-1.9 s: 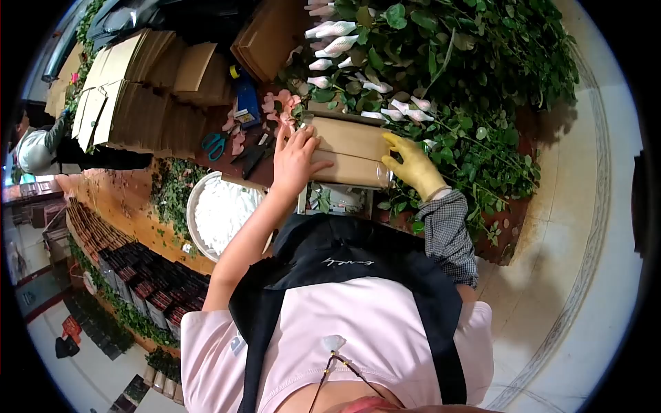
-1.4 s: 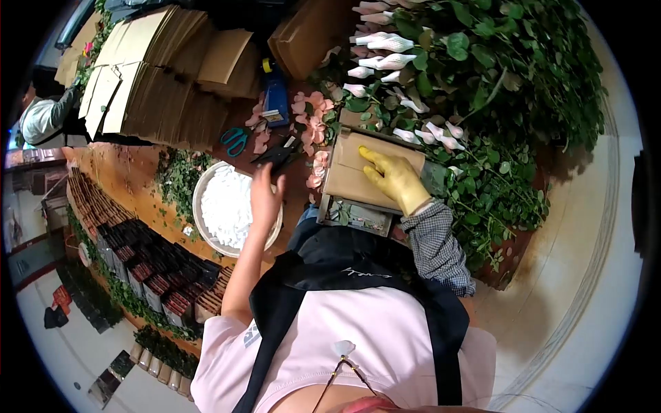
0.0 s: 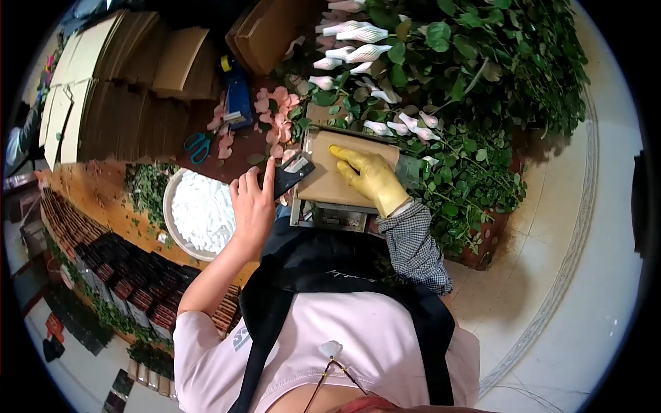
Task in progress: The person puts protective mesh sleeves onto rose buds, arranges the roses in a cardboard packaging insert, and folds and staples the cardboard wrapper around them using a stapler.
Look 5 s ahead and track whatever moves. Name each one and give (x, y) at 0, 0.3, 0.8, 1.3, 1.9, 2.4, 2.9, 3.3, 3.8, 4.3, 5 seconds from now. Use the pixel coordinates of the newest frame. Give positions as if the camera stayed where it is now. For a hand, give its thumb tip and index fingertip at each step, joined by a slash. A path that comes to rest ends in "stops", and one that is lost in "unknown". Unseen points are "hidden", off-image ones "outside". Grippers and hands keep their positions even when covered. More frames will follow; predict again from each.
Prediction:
black stapler: (290, 173) (294, 177) (268, 201) (277, 211) (275, 200) (284, 147) (284, 147) (421, 190) (395, 191) (392, 194) (468, 224)
brown cardboard wrapper: (347, 170) (346, 171) (342, 171) (328, 174) (322, 170) (333, 162) (346, 168) (366, 184) (356, 171) (351, 170) (346, 165)
left hand: (267, 191)/(267, 156) (289, 194)/(286, 173) (266, 222)/(256, 194) (258, 210)/(271, 190) (256, 194)/(272, 179) (285, 148)/(290, 156) (285, 156)/(291, 160) (376, 243)/(391, 187) (356, 183)/(360, 172) (357, 183)/(359, 174) (413, 192)/(413, 187)
right hand: (339, 165)/(333, 150) (340, 165)/(334, 149) (339, 166)/(334, 152) (342, 162)/(336, 150) (340, 161)/(335, 150) (342, 160)/(336, 149) (344, 173)/(340, 156) (402, 212)/(395, 221) (393, 218)/(392, 211) (387, 215)/(390, 211) (458, 237)/(458, 223)

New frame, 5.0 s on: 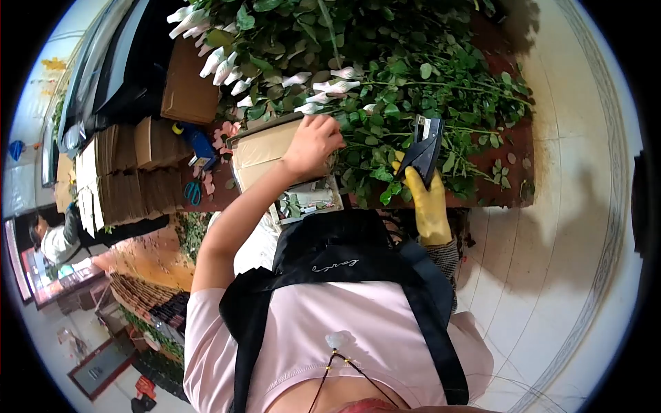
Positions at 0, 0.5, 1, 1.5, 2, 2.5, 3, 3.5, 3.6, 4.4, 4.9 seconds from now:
black stapler: (422, 148) (261, 185) (234, 185) (223, 196) (224, 188) stops
strip of yellow tape: hidden hidden hidden hidden hidden hidden hidden hidden hidden (167, 135) (200, 213)
left hand: (340, 146)/(336, 142) (275, 203)/(250, 188) (236, 197)/(218, 186) (215, 204)/(205, 197) (210, 212)/(206, 207) (200, 203)/(199, 198) (193, 168)/(200, 165) (190, 133)/(195, 126) (191, 133)/(194, 127) (177, 163)/(180, 157) (206, 163)/(211, 164)
right hand: (407, 168)/(409, 153) (288, 219)/(282, 190) (177, 147)/(190, 143) (197, 174)/(205, 178) (275, 165)/(296, 179) (186, 139)/(195, 135) (204, 198)/(208, 198) (216, 220)/(215, 213) (217, 219)/(214, 210) (167, 130)/(171, 140) (198, 201)/(199, 211)

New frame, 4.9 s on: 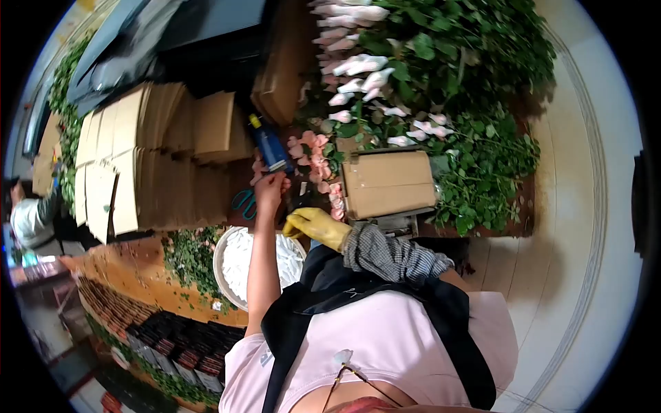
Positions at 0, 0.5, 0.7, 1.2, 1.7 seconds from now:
strip of yellow tape: (289, 230) (438, 218) (455, 195) (451, 206) (415, 217)
left hand: (281, 172)/(286, 174) (422, 145)/(420, 144) (424, 145)/(437, 115) (430, 192)/(433, 172) (425, 188)/(424, 166)
right hand: (288, 215)/(286, 228) (445, 211)/(435, 221) (462, 181)/(453, 193) (459, 202)/(450, 204) (414, 219)/(417, 217)

